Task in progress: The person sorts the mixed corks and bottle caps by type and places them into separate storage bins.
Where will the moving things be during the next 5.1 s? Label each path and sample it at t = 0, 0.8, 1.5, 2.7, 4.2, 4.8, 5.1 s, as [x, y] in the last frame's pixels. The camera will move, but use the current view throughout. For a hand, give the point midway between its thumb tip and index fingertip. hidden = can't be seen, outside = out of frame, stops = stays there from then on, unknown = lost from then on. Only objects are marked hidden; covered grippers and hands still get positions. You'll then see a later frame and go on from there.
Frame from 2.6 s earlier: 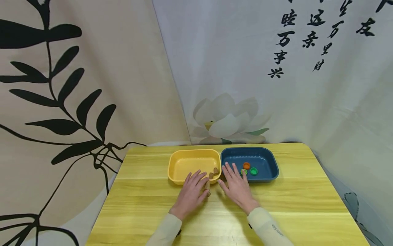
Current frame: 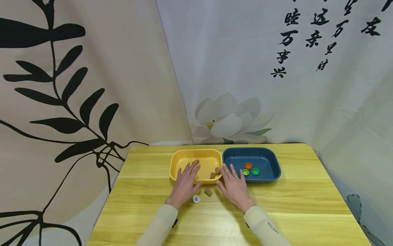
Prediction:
brown cork: [208, 193] [208, 193] hidden hidden [199, 183] [200, 168] [201, 166]
left hand: [197, 173] [205, 191] [210, 199] [206, 197] [199, 182] [200, 167] [200, 165]

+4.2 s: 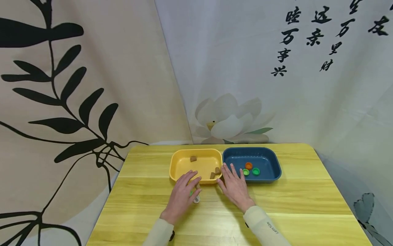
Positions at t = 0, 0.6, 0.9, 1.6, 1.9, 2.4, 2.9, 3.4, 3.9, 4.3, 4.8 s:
brown cork: [198, 185] [199, 170] [200, 168] [205, 178] stops
left hand: [198, 184] [199, 168] [199, 166] [198, 168] [195, 171] [187, 177] [174, 177] [174, 177] unknown

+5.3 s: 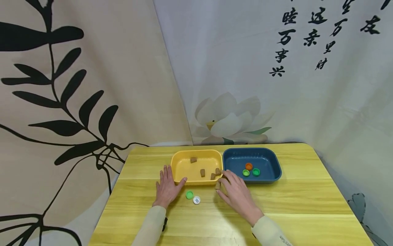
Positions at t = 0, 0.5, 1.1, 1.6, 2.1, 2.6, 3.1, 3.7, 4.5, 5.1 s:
brown cork: [218, 186] [207, 174] [208, 170] [206, 175] stops
left hand: [174, 172] [174, 172] [173, 172] [174, 172] [173, 171] [170, 172] [171, 176] [181, 187] [198, 200] [195, 200]
right hand: [214, 186] [204, 175] [203, 172] [208, 173] [220, 175] [245, 172] [267, 165] [271, 168] unknown

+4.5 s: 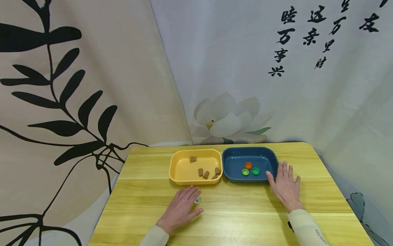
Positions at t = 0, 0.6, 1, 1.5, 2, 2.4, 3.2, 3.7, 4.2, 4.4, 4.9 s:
white bottle cap: [196, 200] [196, 200] [197, 200] [204, 201] [216, 192] [229, 180] [234, 167] [236, 171] stops
left hand: [198, 200] [194, 199] [194, 200] [201, 200] [213, 191] [225, 179] [231, 167] [233, 166] [227, 166] [222, 170] [206, 178]

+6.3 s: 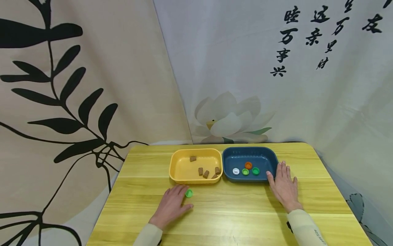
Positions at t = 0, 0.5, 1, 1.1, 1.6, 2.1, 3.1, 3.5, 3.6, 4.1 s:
light green bottle cap: [189, 193] [189, 193] [188, 199] [188, 199] [191, 198] [209, 185] [233, 163] stops
left hand: [187, 195] [188, 194] [184, 198] [185, 198] [188, 197] [205, 185] [229, 162] stops

